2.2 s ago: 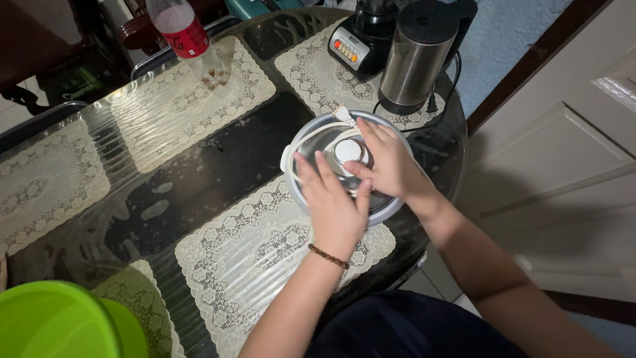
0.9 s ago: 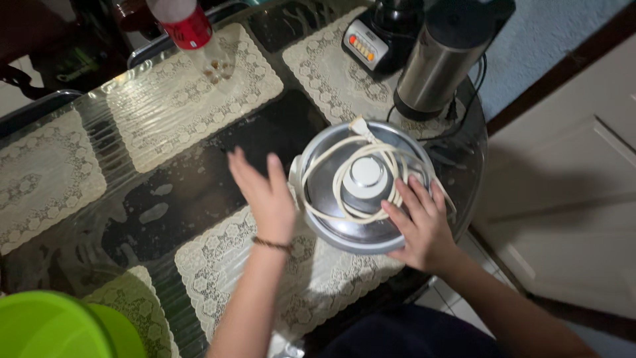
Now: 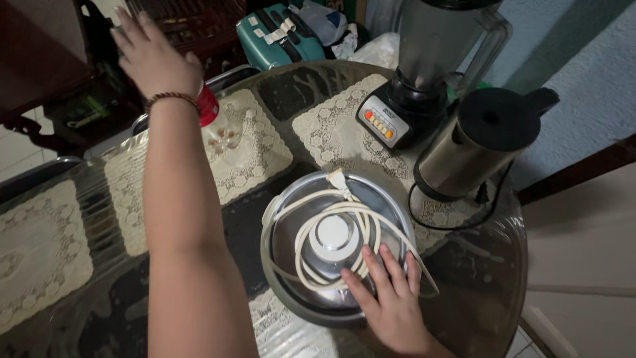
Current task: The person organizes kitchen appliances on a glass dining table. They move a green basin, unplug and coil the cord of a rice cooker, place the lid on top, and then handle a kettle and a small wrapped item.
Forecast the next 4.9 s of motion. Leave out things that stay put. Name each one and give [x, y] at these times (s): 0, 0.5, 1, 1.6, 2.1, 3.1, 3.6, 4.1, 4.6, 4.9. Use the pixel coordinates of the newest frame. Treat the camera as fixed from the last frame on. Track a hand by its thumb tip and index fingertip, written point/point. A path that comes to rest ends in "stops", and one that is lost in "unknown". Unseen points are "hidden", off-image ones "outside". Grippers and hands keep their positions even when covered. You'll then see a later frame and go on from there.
white rice cooker with steel lid and cord: [338, 249] [338, 237] [329, 236] [348, 229] stops
clear plastic bottle with red label: [207, 107] [199, 103] [202, 201] outside outside [502, 259] [472, 245] [464, 244] stops
left hand: [187, 56]/[137, 14] [164, 79]/[150, 47] [183, 231]/[156, 212] outside outside [577, 309]/[565, 299] [575, 300]/[563, 291] [584, 302]/[570, 291] outside outside
right hand: [363, 291]/[346, 271] [356, 298]/[344, 264] [344, 333]/[338, 280] outside outside [562, 261]/[560, 247] [530, 243]/[521, 234] [559, 276]/[553, 260] outside outside

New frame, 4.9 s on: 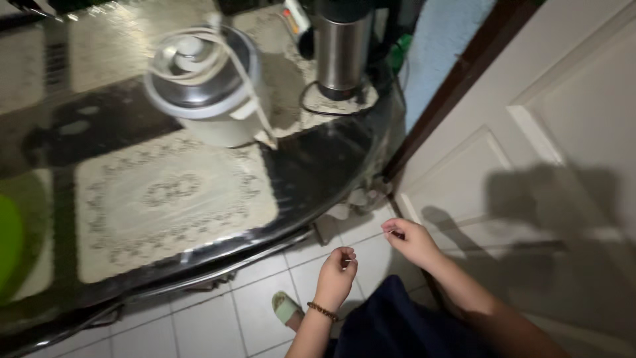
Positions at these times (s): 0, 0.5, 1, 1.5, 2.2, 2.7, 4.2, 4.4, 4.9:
steel electric kettle with black cord: [343, 50] [343, 50] [343, 50] [354, 39] [349, 45] [348, 48] [354, 34] [356, 30] [360, 13]
left hand: [354, 263]/[351, 254] [282, 232]/[281, 226] [346, 121]/[344, 119] [361, 114]/[353, 113] [375, 97]/[370, 100] [383, 95]/[376, 98] [398, 54]/[383, 36] [402, 49]/[386, 28] [397, 52]/[389, 44]
right hand: [386, 235]/[384, 229] [322, 213]/[321, 205] [377, 117]/[378, 113] [374, 84]/[380, 66] [412, 102]/[397, 90] [407, 88]/[407, 88] [390, 40]/[386, 43] [391, 40]/[387, 40] [398, 30]/[405, 12]

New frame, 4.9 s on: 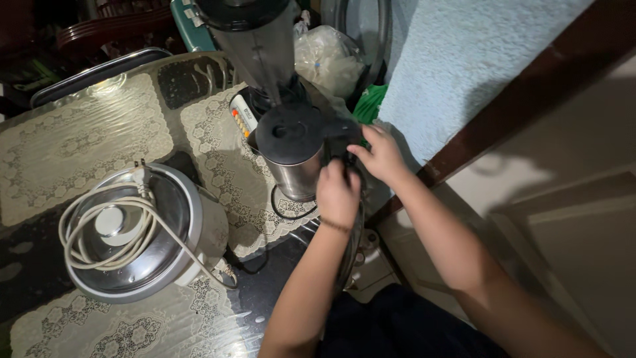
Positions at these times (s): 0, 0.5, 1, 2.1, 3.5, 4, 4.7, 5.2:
left hand: [351, 172]/[341, 164] [341, 200]/[328, 200] [308, 201]/[275, 191] [317, 196]/[279, 179] outside/[185, 340] outside outside outside
right hand: [349, 147]/[354, 125] [350, 137]/[358, 115] [360, 157]/[373, 130] [268, 52]/[276, 14] outside outside outside outside

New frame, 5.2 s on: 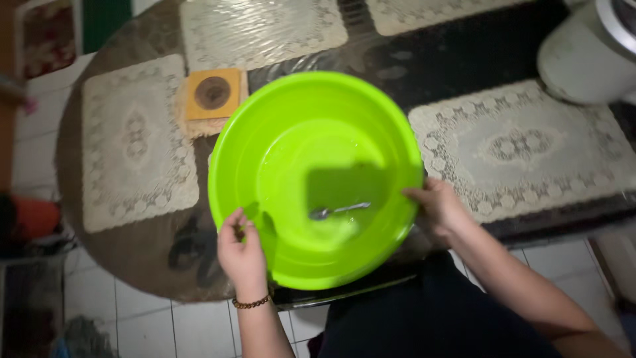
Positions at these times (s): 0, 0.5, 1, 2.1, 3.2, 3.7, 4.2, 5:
green plastic basin with spoon inside: [316, 181] [367, 137] [388, 140] [393, 146] [368, 133] [375, 100] [409, 84] [409, 84]
yellow square item on brown paper wrapping: [212, 95] [212, 95] [212, 95] [209, 95] [220, 92] [227, 163] [297, 234] [349, 245]
left hand: [249, 224]/[243, 213] [246, 215]/[242, 200] [253, 205]/[250, 194] [196, 106]/[178, 117] [208, 117]/[209, 121] [218, 193]/[219, 188] [285, 271]/[277, 257] [329, 277]/[320, 265]
right hand: [407, 190]/[402, 190] [432, 213]/[430, 207] [453, 200]/[449, 197] [449, 213]/[441, 213] [421, 200]/[409, 199] [427, 166]/[415, 171] [429, 202]/[412, 201] [404, 242]/[399, 225]

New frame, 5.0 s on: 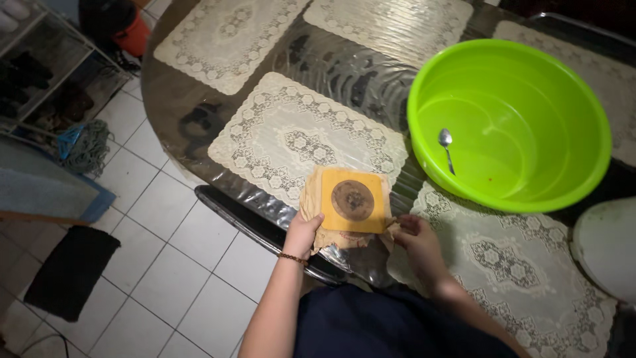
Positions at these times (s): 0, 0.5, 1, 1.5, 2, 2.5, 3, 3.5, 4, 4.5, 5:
yellow square item on brown paper wrapping: [352, 202] [270, 168] [232, 146] [259, 146] [243, 125] [224, 77] [256, 57] [276, 66] [286, 90] [246, 70] [234, 45]
left hand: [320, 213]/[318, 202] [248, 189]/[248, 176] [220, 171]/[225, 163] [240, 162]/[238, 155] [240, 162]/[214, 134] [233, 130]/[203, 97] [261, 102]/[237, 69] [276, 110]/[256, 79] [286, 133]/[266, 101] [249, 112]/[220, 86] [241, 88]/[210, 62]
right hand: [396, 230]/[400, 217] [336, 199]/[336, 188] [299, 180]/[303, 169] [310, 190]/[317, 183] [289, 175]/[298, 163] [274, 126]/[275, 114] [288, 140]/[292, 124] [305, 151]/[305, 136] [316, 165]/[319, 153] stops

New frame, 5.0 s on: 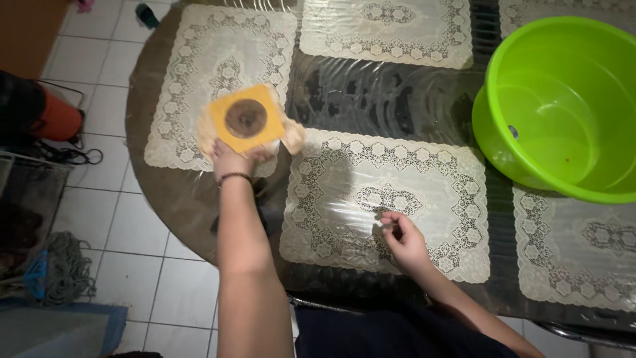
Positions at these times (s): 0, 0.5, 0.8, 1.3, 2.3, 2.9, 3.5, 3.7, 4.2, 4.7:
yellow square item on brown paper wrapping: [245, 119] [366, 147] [386, 155] [361, 201] [307, 122] [338, 176] [337, 176] [337, 177] [331, 187] [335, 181]
left hand: [259, 156]/[215, 139] [353, 181]/[328, 147] [369, 188]/[349, 151] [359, 239]/[321, 208] [312, 160]/[286, 146] [318, 196]/[303, 177] [310, 186]/[307, 183] [307, 190]/[304, 187] [303, 205]/[300, 200] [308, 199]/[304, 195]
right hand: [384, 231]/[383, 217] [385, 234]/[384, 216] [408, 237]/[408, 221] [409, 242]/[411, 226] [401, 254]/[404, 239] [380, 209]/[379, 204] [365, 197]/[374, 191] [366, 196]/[367, 196] [367, 209]/[365, 206] [377, 210]/[375, 198]

